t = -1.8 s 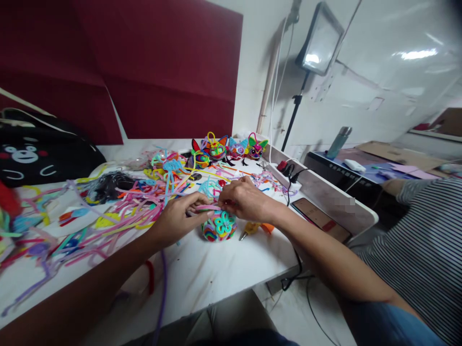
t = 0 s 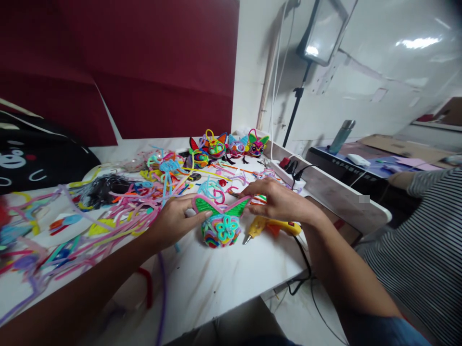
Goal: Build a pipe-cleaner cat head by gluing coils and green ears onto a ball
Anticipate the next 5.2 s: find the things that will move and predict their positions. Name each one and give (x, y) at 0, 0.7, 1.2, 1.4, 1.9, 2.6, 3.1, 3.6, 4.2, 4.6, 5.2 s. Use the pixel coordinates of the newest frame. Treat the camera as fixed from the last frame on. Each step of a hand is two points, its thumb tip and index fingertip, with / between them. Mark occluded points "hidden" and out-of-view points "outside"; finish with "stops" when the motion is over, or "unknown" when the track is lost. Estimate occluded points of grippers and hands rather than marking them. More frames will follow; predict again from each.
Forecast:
left hand: (210, 211)/(214, 212) (209, 213)/(211, 212) (208, 213)/(209, 212) (208, 213)/(209, 212) (207, 214)/(209, 211) (205, 214)/(208, 213) (201, 213)/(205, 217) (201, 214)/(205, 217) (202, 215)/(207, 216) (202, 215)/(207, 215) (202, 215)/(203, 220)
right hand: (247, 208)/(238, 201) (240, 204)/(241, 208) (235, 205)/(243, 209) (235, 205)/(245, 209) (234, 208)/(244, 215) (233, 208)/(246, 213) (231, 207)/(246, 214) stops

